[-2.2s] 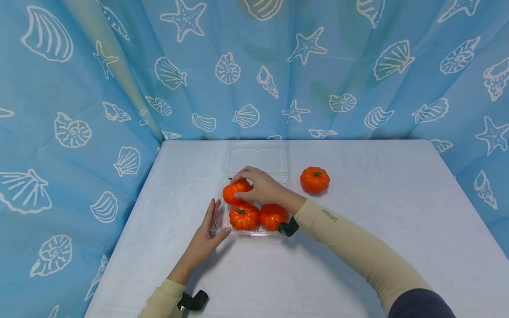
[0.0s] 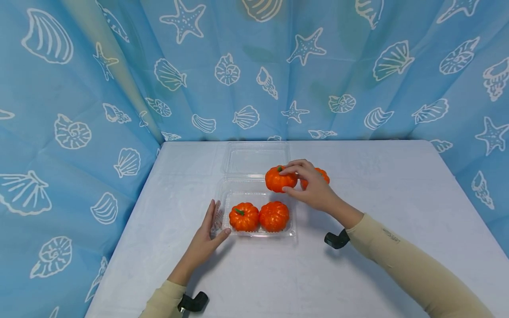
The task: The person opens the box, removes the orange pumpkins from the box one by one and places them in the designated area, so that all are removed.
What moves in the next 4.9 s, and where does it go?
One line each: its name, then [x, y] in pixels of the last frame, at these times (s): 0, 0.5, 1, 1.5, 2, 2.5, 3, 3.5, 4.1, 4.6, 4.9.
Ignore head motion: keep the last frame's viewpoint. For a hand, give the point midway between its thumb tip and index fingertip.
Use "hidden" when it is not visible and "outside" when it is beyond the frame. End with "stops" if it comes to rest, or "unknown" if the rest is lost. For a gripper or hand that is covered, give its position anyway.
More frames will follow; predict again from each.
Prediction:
small orange pumpkin: [281, 179] [293, 177] [313, 173] [336, 170] [347, 177] [341, 181] stops
right hand: [284, 181] [297, 179] [317, 175] [338, 173] [348, 178] [342, 181] [342, 186] [344, 186] [337, 184] [319, 188] [307, 191]

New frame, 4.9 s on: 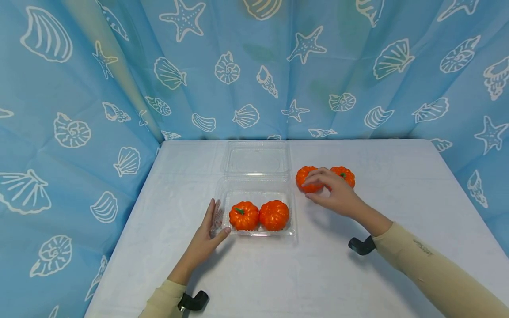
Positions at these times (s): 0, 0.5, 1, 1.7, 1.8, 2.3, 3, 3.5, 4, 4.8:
small orange pumpkin: [274, 216] [274, 216] [273, 216] [272, 210] [272, 209] [271, 208] [271, 208] [272, 209] [272, 208] [272, 202]
right hand: [307, 190] [288, 199] [276, 211] [271, 206] [271, 204] [271, 209] [272, 207] [271, 209] [274, 207] [276, 198]

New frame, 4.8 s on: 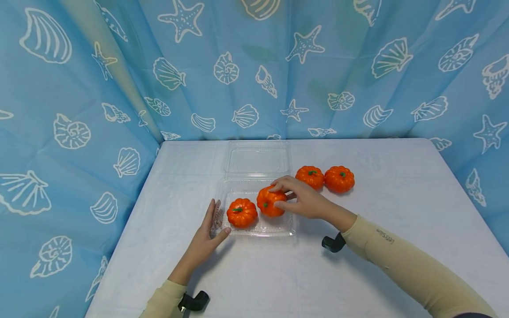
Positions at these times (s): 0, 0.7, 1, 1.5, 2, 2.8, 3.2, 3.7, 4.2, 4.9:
small orange pumpkin: [271, 201] [282, 193] [288, 192] [298, 190] [305, 193] [310, 205] stops
right hand: [275, 197] [288, 189] [295, 187] [306, 185] [315, 187] [319, 197] [322, 197] [324, 198] [324, 196] [316, 186]

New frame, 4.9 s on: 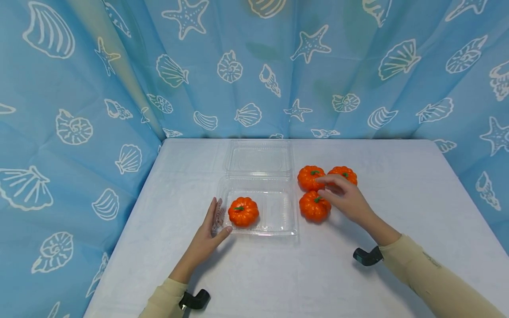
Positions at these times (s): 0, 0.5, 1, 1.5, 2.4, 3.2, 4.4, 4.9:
small orange pumpkin: [243, 212] [243, 212] [243, 212] [243, 212] [243, 212] [248, 210] [255, 207] [255, 205]
right hand: [318, 186] [299, 180] [279, 173] [259, 177] [247, 205] [252, 206] [260, 203] [259, 203]

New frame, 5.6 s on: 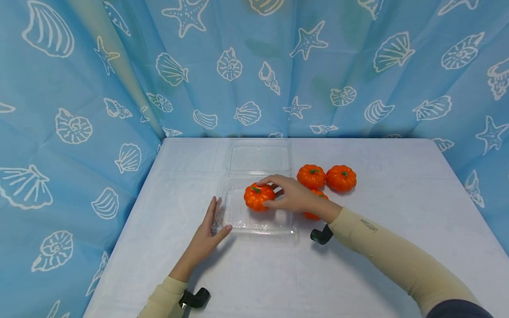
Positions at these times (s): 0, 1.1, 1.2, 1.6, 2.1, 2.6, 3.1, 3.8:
small orange pumpkin: [259, 197] [277, 191] [281, 191] [292, 188] [317, 186] [340, 190] [348, 202] [344, 206]
right hand: [264, 194] [282, 188] [284, 188] [296, 185] [320, 182] [343, 188] [352, 198] [347, 203]

